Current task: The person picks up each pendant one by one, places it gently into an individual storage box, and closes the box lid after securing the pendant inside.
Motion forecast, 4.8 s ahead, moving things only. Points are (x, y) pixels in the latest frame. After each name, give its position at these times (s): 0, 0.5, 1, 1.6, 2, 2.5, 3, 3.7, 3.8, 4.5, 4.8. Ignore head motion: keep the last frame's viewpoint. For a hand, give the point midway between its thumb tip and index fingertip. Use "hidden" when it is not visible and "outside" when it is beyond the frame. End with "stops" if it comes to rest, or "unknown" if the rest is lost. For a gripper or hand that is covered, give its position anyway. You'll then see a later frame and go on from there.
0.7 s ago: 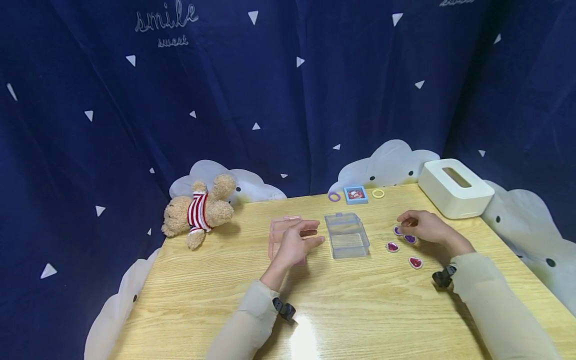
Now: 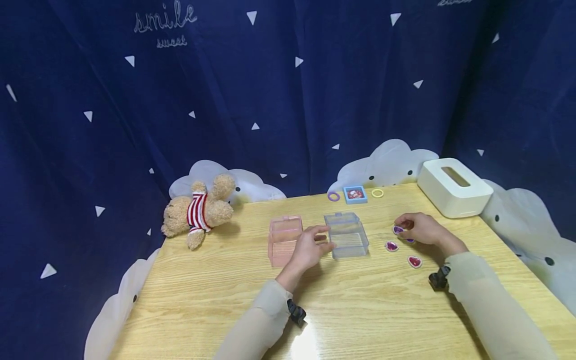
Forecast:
purple teardrop pendant: (398, 230) (397, 230) (396, 231) (381, 220) (368, 220) (355, 229) (352, 236) (348, 242) stops
right hand: (398, 229) (397, 230) (396, 230) (383, 221) (370, 222) (357, 230) (354, 238) (352, 240) (352, 240) (361, 229) (369, 225)

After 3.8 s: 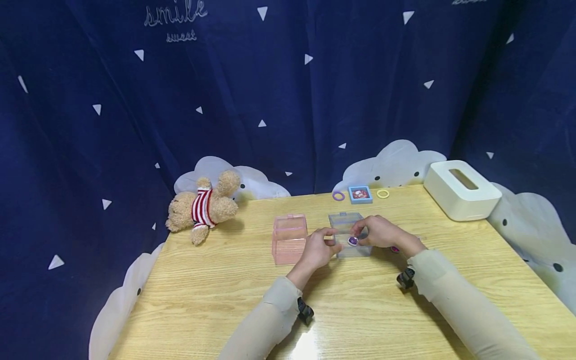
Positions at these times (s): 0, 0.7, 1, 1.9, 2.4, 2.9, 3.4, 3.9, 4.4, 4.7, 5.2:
purple teardrop pendant: (415, 241) (415, 241) (415, 241) (415, 241) (413, 238) (413, 239) (409, 233) (402, 230) (390, 227) (382, 226) (367, 228)
right hand: (357, 240) (366, 229) (374, 226) (404, 232) (411, 238) (413, 240) (408, 235) (402, 231) (392, 228) (383, 227) (369, 230)

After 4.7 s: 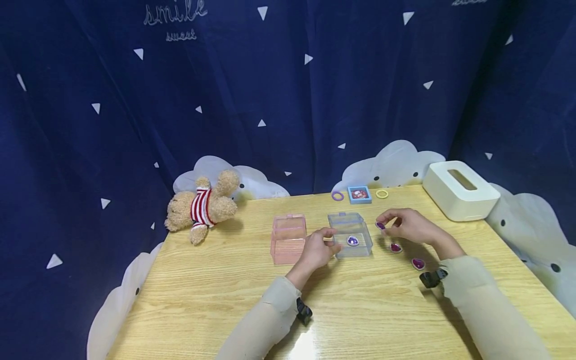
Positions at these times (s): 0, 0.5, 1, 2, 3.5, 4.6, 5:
purple teardrop pendant: (381, 226) (366, 228) (356, 234) (354, 250) stops
left hand: (342, 238) (342, 238) (341, 238) (342, 238) (309, 233) (274, 235) (276, 238)
right hand: (382, 228) (368, 230) (359, 237) (358, 239) (380, 226) (394, 238) (393, 245)

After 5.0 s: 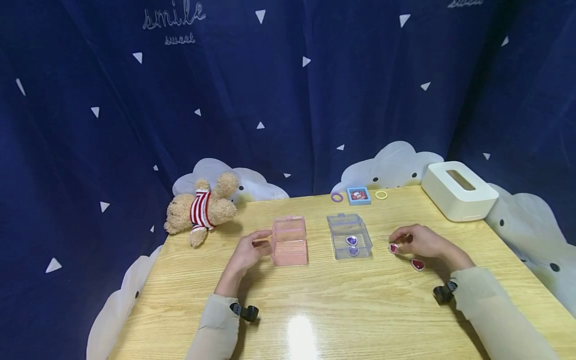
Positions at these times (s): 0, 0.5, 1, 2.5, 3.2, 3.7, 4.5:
magenta teardrop pendant: (394, 248) (394, 247) (394, 248) (364, 230) (331, 231) (311, 236) (294, 245)
right hand: (393, 246) (393, 248) (392, 249) (364, 232) (333, 234) (313, 236) (296, 247)

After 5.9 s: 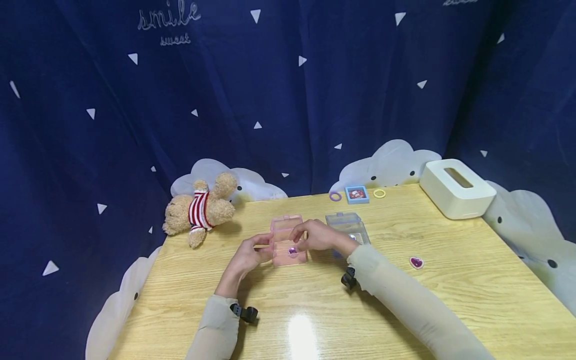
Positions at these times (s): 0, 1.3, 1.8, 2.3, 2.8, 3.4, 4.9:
magenta teardrop pendant: (416, 263) (416, 263) (416, 263) (416, 263) (416, 263) (415, 261) (400, 244)
right hand: (297, 245) (349, 233) (372, 236) (396, 244) (408, 251) (414, 261) (401, 246)

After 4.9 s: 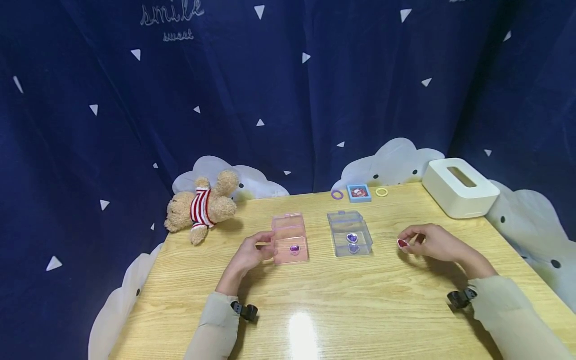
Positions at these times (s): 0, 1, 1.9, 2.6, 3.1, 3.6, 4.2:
magenta teardrop pendant: (402, 243) (359, 228) (312, 233) (294, 241) (293, 244) (285, 254) (285, 254)
right hand: (403, 245) (361, 230) (312, 235) (296, 243) (295, 246) (295, 244) (297, 236)

